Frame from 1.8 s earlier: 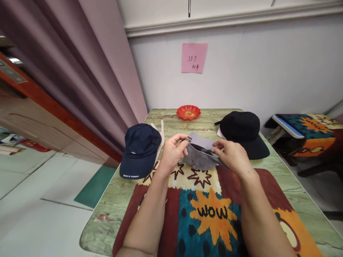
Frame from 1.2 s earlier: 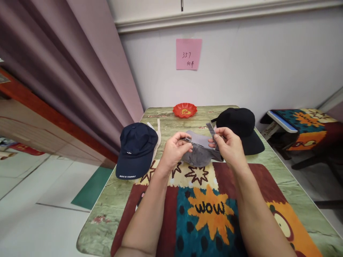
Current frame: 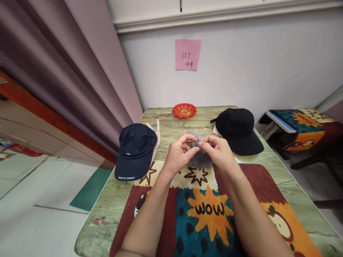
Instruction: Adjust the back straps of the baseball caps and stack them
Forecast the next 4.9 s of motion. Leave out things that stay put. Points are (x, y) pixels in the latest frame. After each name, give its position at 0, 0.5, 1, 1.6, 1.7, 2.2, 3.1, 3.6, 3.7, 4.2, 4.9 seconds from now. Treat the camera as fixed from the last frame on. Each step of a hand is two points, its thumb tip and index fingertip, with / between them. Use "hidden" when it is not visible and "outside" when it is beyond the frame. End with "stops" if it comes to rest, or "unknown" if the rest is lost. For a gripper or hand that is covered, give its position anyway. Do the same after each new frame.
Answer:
left hand: (200, 147)/(197, 143) (195, 144)/(195, 141) (200, 144)/(194, 139) (200, 145)/(196, 140) (200, 146)/(196, 141) (197, 150)/(197, 144) (191, 140)/(189, 145) (190, 141)/(186, 143) (193, 142)/(189, 144) (195, 142)/(192, 144) (197, 146)/(194, 140)
right hand: (196, 143)/(201, 148) (202, 138)/(203, 143) (200, 137)/(203, 145) (198, 142)/(202, 149) (198, 142)/(202, 149) (197, 145)/(200, 151) (195, 148)/(194, 141) (198, 149)/(193, 143) (198, 148)/(192, 141) (193, 144)/(194, 142) (200, 138)/(203, 142)

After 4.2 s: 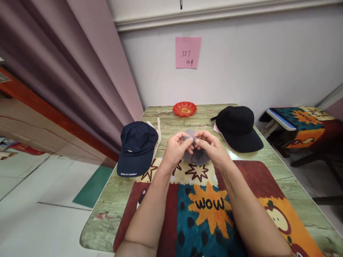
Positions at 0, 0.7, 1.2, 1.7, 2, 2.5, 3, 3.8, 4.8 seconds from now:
left hand: (196, 138)/(192, 141) (198, 142)/(195, 137) (200, 143)/(198, 138) (199, 143)/(199, 138) (198, 144)/(200, 139) (199, 144)/(200, 139) (200, 144)/(200, 140) (198, 141)/(196, 136) (188, 139)/(185, 141)
right hand: (194, 140)/(194, 139) (200, 134)/(203, 138) (200, 134)/(203, 140) (202, 137)/(206, 140) (201, 139)/(205, 141) (200, 140)/(203, 143) (200, 140)/(202, 143) (194, 144)/(195, 133) (199, 143)/(194, 137)

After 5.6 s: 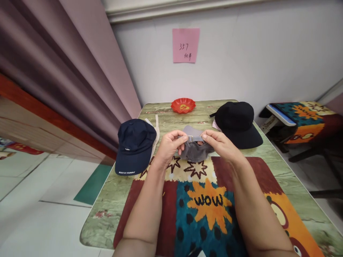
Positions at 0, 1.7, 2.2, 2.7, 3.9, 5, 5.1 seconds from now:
gray baseball cap with Always lettering: (193, 147) (194, 146) (176, 144) (193, 119) (249, 118) (237, 118) (237, 118)
left hand: (190, 136)/(188, 139) (157, 122)/(174, 122) (177, 137)/(181, 134) unknown
right hand: (201, 136)/(202, 144) (214, 129)/(210, 126) (203, 130)/(198, 140) (216, 123)/(213, 119) (267, 134)/(267, 130) (252, 133)/(279, 134) (234, 132)/(259, 125)

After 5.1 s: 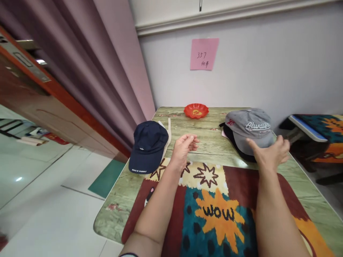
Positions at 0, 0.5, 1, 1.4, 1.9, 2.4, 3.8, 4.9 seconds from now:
navy blue baseball cap: (148, 146) (151, 145) (154, 130) (209, 146) (223, 152) (224, 155) (209, 153) (213, 157)
left hand: (195, 136)/(195, 137) (146, 134)/(138, 130) (144, 126)/(144, 125) (193, 134)/(192, 135) (205, 142)/(208, 160) (191, 138)/(189, 136) (197, 148)/(198, 137) (209, 144)/(211, 139)
right hand: (250, 142)/(281, 137) (244, 141)/(281, 136) (230, 133)/(230, 130) (231, 133)/(233, 128) (261, 145)/(246, 145) (263, 147)/(244, 142) (230, 133)/(228, 135) (208, 140)/(207, 142)

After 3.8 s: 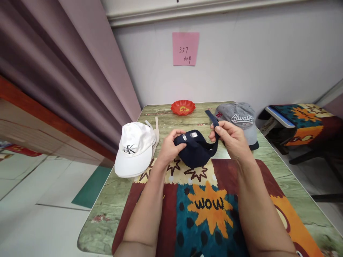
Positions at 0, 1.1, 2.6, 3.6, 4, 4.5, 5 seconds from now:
left hand: (185, 145)/(185, 135) (196, 140)/(197, 135) (192, 139)/(194, 133) (192, 145)/(197, 140) (193, 145)/(198, 141) (196, 145)/(192, 140) (194, 143)/(188, 140)
right hand: (214, 127)/(213, 130) (194, 136)/(194, 139) (201, 134)/(203, 141) (199, 139)/(199, 143) (201, 141)/(200, 144) (197, 139)/(197, 143) (195, 140)/(195, 143)

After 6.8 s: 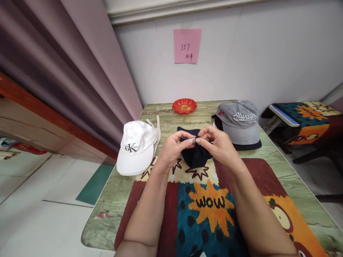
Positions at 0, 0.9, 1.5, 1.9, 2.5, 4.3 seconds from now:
navy blue baseball cap: (195, 152) (193, 153) (193, 153) (192, 150) (192, 149) (182, 130)
left hand: (196, 140)/(193, 138) (194, 141)/(192, 141) (192, 142)/(192, 140) (186, 140)/(185, 140) (168, 141)/(175, 137) (160, 127)/(166, 120)
right hand: (196, 140)/(199, 138) (192, 145)/(195, 145) (193, 142)/(195, 145) (197, 147)/(197, 146) (221, 138)/(213, 134) (206, 125)/(200, 126)

